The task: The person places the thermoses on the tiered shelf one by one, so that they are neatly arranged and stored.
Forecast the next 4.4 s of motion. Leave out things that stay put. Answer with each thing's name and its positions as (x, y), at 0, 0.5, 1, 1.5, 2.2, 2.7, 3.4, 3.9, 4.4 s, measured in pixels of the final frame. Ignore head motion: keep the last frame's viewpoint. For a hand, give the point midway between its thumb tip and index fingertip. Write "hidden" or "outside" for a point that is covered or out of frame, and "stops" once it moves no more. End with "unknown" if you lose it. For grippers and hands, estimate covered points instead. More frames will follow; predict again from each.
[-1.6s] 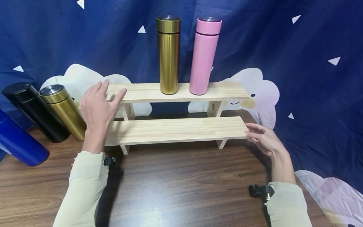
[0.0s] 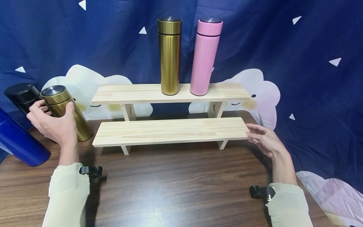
gold thermos: (69, 115) (69, 115) (69, 114) (69, 114) (69, 114) (70, 114) (72, 109) (74, 102) (78, 94)
left hand: (61, 99) (61, 101) (66, 99) (63, 101) (64, 101) (67, 101) (71, 95) (78, 89) (83, 83)

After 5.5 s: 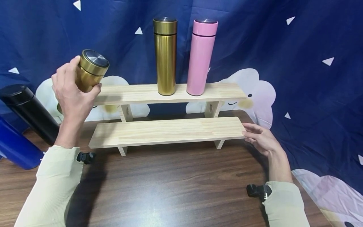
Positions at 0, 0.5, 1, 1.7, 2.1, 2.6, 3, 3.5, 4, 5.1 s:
gold thermos: (82, 81) (89, 71) (102, 62) (120, 56) (125, 56) (132, 58) stops
left hand: (93, 69) (102, 60) (113, 52) (126, 41) (130, 41) (134, 41) (135, 41) (133, 42) (134, 47) (125, 70)

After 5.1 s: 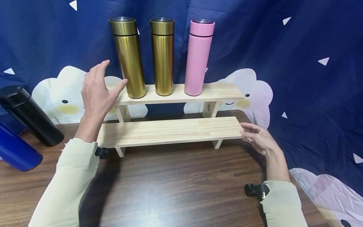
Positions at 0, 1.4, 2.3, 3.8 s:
left hand: (122, 70) (90, 96) (47, 108) (1, 131)

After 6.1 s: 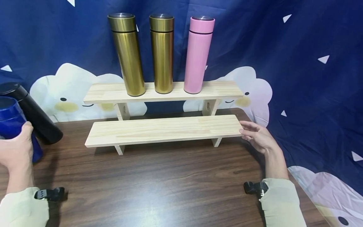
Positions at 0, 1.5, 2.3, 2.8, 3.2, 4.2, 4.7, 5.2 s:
blue thermos: hidden (57, 117) (84, 117) (95, 114) (107, 114) (133, 112) (146, 106) (161, 103)

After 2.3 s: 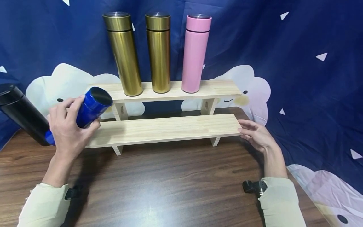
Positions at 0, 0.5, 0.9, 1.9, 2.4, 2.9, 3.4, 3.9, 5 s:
blue thermos: (79, 117) (91, 115) (103, 114) (130, 112) (143, 106) (158, 103) (168, 98) (175, 98) (180, 97)
left hand: (94, 106) (110, 107) (123, 106) (150, 105) (159, 99) (172, 94) (179, 88) (182, 84) (184, 84)

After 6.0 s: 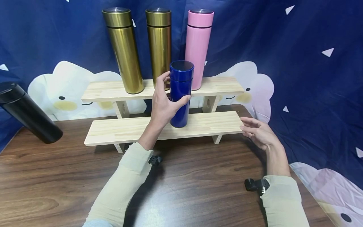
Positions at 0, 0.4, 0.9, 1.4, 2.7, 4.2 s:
left hand: (184, 84) (181, 86) (171, 90) (156, 93) (101, 101) (43, 109)

